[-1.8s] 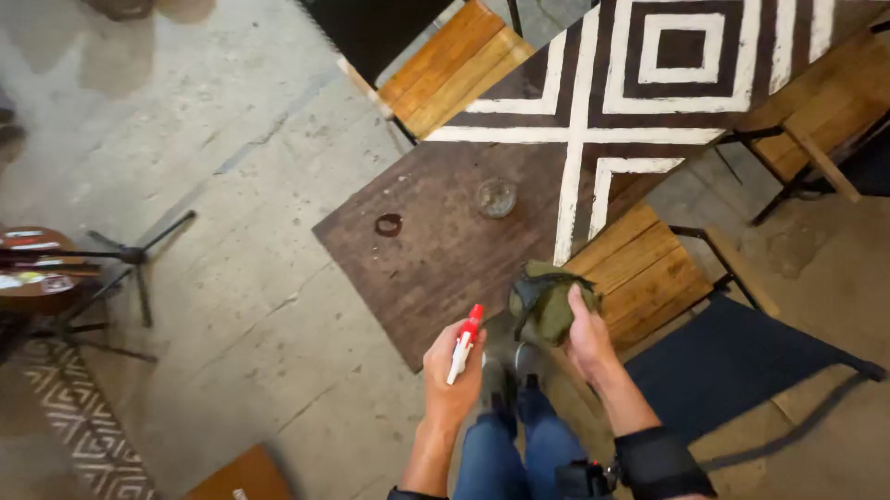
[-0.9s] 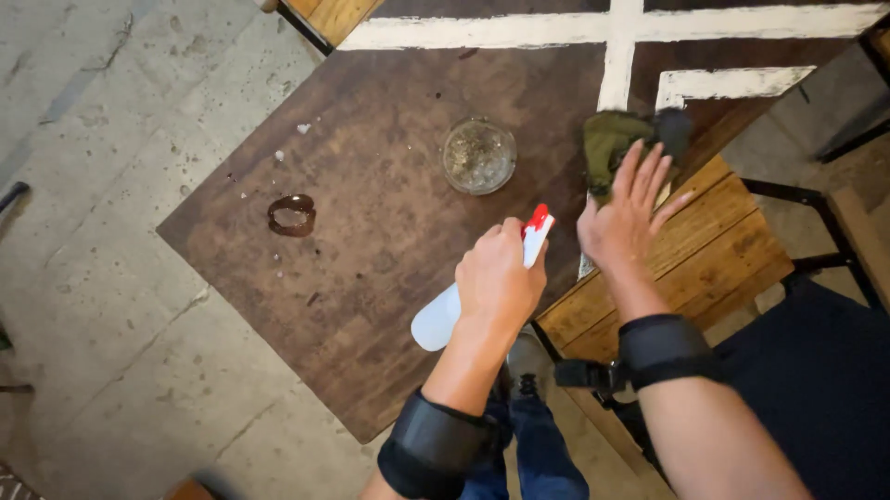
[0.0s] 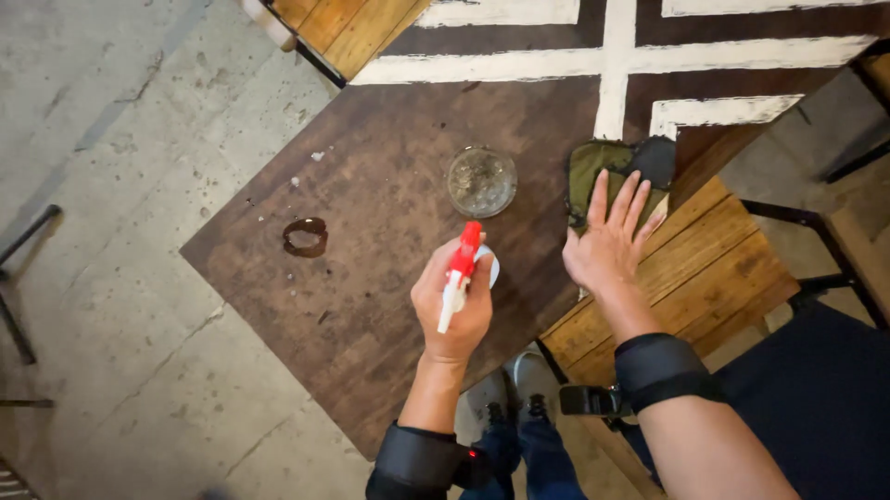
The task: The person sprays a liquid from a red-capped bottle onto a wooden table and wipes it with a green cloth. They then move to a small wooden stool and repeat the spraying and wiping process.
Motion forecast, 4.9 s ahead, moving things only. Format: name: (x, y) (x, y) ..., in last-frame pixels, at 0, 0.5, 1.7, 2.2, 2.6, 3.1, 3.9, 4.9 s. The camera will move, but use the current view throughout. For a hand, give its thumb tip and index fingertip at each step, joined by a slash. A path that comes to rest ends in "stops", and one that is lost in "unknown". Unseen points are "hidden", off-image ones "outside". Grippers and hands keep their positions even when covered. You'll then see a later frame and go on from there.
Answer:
white spray bottle with red nozzle: (464, 274) (461, 272) (463, 234) (493, 174) (548, 60) (538, 59) (506, 198) (505, 250)
green and dark cloth: (617, 178) (540, 200) (557, 197) (557, 197) (557, 197) (557, 197) (609, 179) (611, 176)
round glass ashtray: (481, 182) (481, 182) (481, 179) (510, 148) (609, 42) (612, 31) stops
left hand: (486, 255)/(472, 236) (481, 251)/(469, 240) (480, 211)/(468, 197) (512, 157)/(499, 143) (563, 40)/(552, 20) (554, 38)/(544, 23) (529, 168)/(522, 150) (550, 220)/(517, 228)
right hand: (567, 226)/(610, 168) (495, 258)/(526, 200) (500, 182)/(520, 179) (538, 140)/(543, 142) (634, 54)/(632, 62) (594, 87)/(625, 60) (552, 212)/(616, 170) (559, 214)/(616, 165)

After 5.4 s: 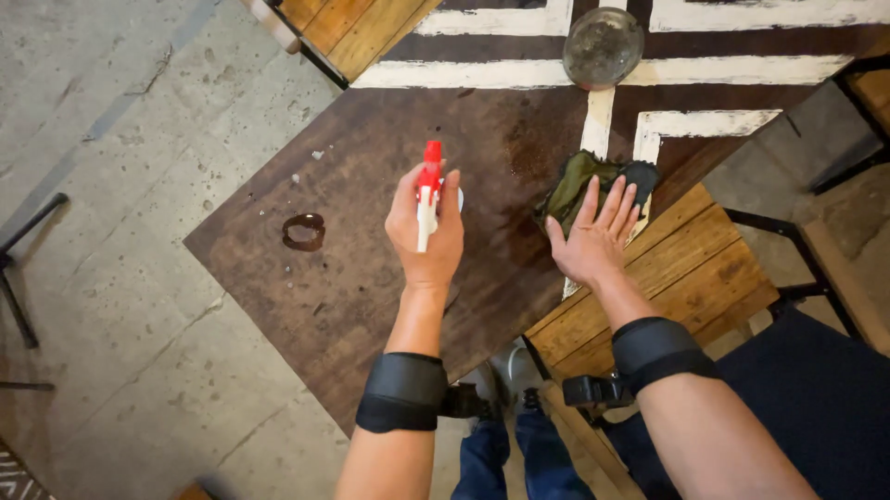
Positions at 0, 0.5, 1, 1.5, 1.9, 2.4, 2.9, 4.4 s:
white spray bottle with red nozzle: (432, 199) (414, 169) (428, 139) (429, 140) (431, 144) (447, 194) (470, 226) (499, 244)
green and dark cloth: (595, 192) (517, 158) (521, 102) (530, 116) (582, 132) (512, 195) (601, 163) (568, 257)
left hand: (453, 174)/(432, 164) (436, 144)/(419, 136) (451, 113)/(434, 107) (452, 112)/(437, 107) (453, 118)/(437, 111) (465, 167)/(451, 164) (490, 199)/(474, 192) (518, 228)/(502, 213)
right hand: (549, 221)/(602, 176) (510, 197)/(516, 142) (503, 137)/(517, 82) (526, 159)/(529, 110) (548, 164)/(568, 120) (513, 240)/(503, 196) (578, 199)/(594, 156) (521, 288)/(557, 246)

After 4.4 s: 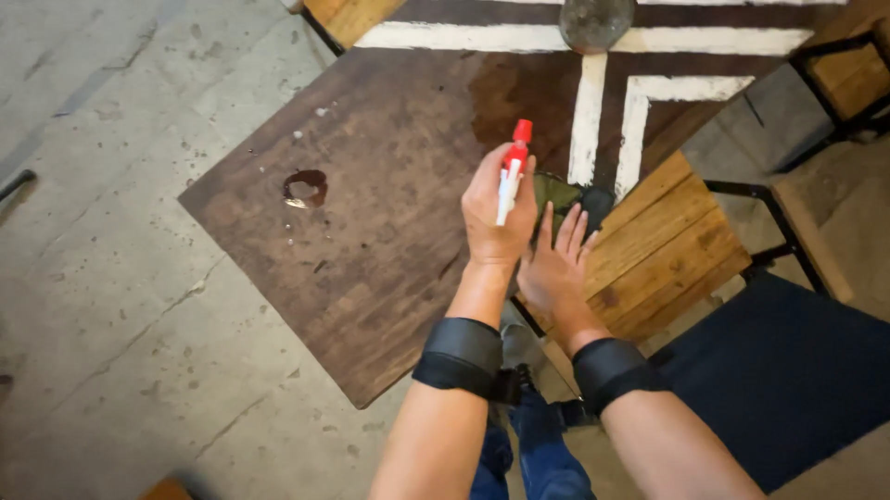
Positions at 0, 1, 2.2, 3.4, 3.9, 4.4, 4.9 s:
white spray bottle with red nozzle: (510, 176) (474, 76) (400, 30) outside outside outside (364, 31)
green and dark cloth: (567, 207) (530, 88) (519, 63) outside outside outside (411, 20)
left hand: (528, 159)/(514, 145) (490, 57)/(477, 42) (425, 6)/(405, 11) outside outside outside (380, 3)/outside
right hand: (520, 245)/(554, 203) (502, 129)/(515, 78) (489, 106)/(504, 53) outside (411, 55)/(398, 11) outside (418, 63)/(407, 27)

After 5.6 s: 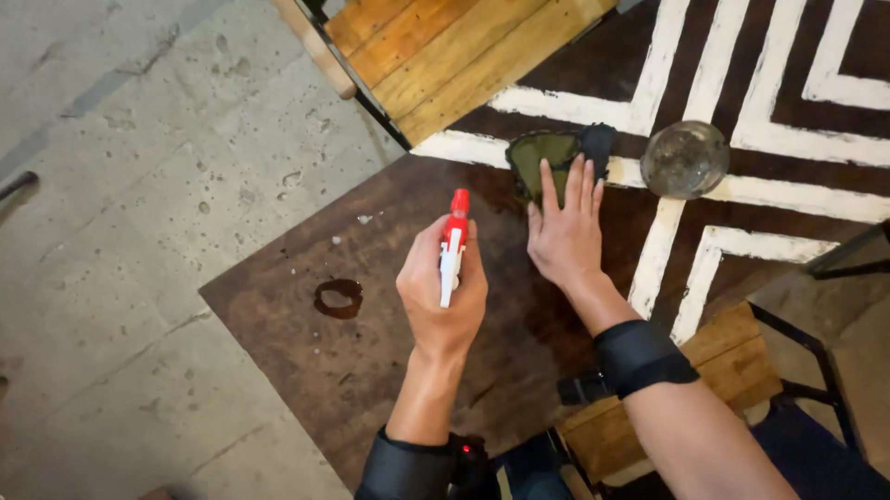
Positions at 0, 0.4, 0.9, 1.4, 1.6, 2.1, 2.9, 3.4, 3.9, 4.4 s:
white spray bottle with red nozzle: (453, 250) (467, 246) (474, 248) (434, 274) (439, 279) (436, 304) (401, 331) (388, 336) (277, 329) (262, 321)
green and dark cloth: (558, 161) (603, 111) (600, 165) (470, 194) (489, 223) (576, 214) (544, 208) (500, 178) (357, 224) (451, 112)
left hand: (471, 226)/(454, 216) (482, 225)/(468, 215) (489, 229)/(476, 218) (451, 252)/(438, 241) (454, 257)/(439, 248) (448, 282)/(434, 272) (422, 308)/(402, 308) (408, 313)/(395, 339) (293, 297)/(265, 295) (280, 287)/(249, 285)
right hand: (532, 207)/(549, 161) (568, 151)/(600, 103) (569, 212)/(601, 168) (464, 252)/(456, 210) (494, 280)/(479, 242) (543, 258)/(562, 214) (512, 248)/(528, 202) (469, 223)/(479, 174) (359, 283)/(340, 233) (443, 159)/(438, 113)

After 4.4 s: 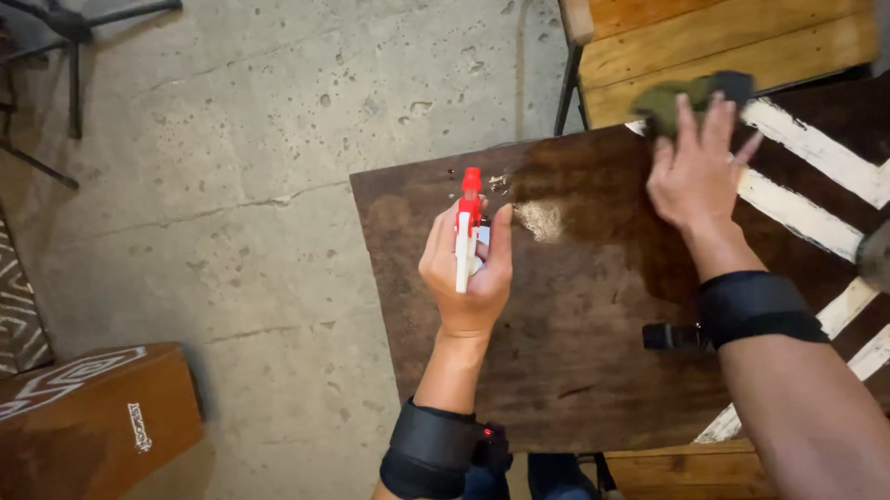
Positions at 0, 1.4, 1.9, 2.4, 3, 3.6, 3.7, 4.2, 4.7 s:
white spray bottle with red nozzle: (470, 233) (462, 280) (461, 275) (474, 317) (456, 382) (455, 377) (452, 372) (523, 455) outside
green and dark cloth: (690, 104) (608, 185) (532, 235) (646, 240) (512, 297) (657, 288) (654, 283) (654, 291) (682, 326)
left hand: (503, 207)/(475, 193) (490, 252)/(475, 248) (491, 247)/(478, 247) (499, 290)/(485, 287) (479, 352)/(463, 347) (480, 353)/(466, 351) (479, 348)/(464, 347) (557, 447)/(540, 434) (587, 489)/(558, 487)
right hand: (653, 148)/(670, 100) (571, 236)/(583, 186) (523, 292)/(515, 250) (628, 287)/(636, 245) (504, 349)/(498, 310) (638, 327)/(655, 287) (638, 328)/(653, 287) (641, 335)/(651, 292) (665, 365)/(675, 324)

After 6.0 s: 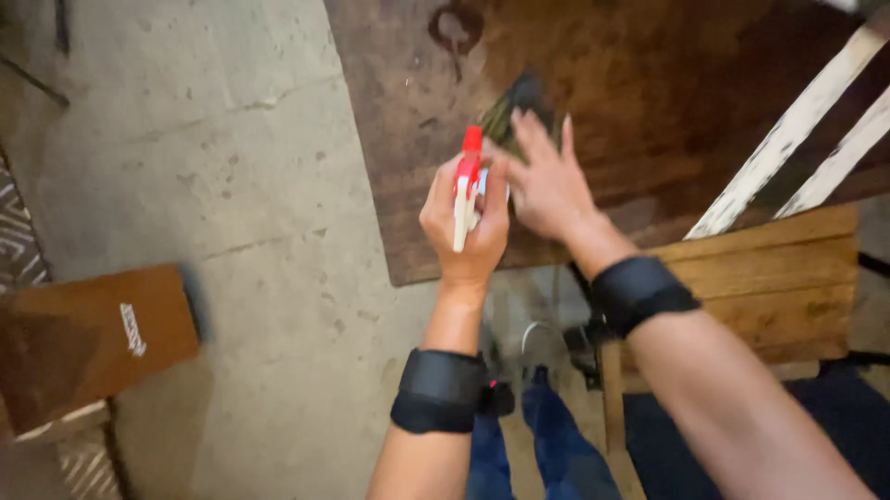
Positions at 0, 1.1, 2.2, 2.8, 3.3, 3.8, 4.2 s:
white spray bottle with red nozzle: (469, 189) (469, 231) (422, 266) (350, 274) (341, 192) (341, 55) (361, 57)
green and dark cloth: (515, 118) (536, 195) (647, 202) (474, 193) (503, 100) (527, 19) (526, 16)
left hand: (499, 164)/(478, 153) (490, 210)/(472, 192) (442, 248)/(428, 233) (365, 256)/(352, 245) (356, 169)/(348, 165) (355, 15)/(347, 19) (388, 4)/(371, 22)
right hand: (508, 181)/(488, 142) (519, 251)/(514, 205) (594, 231)/(628, 194) (455, 238)/(456, 190) (475, 145)/(498, 89) (487, 66)/(516, 6) (485, 65)/(512, 7)

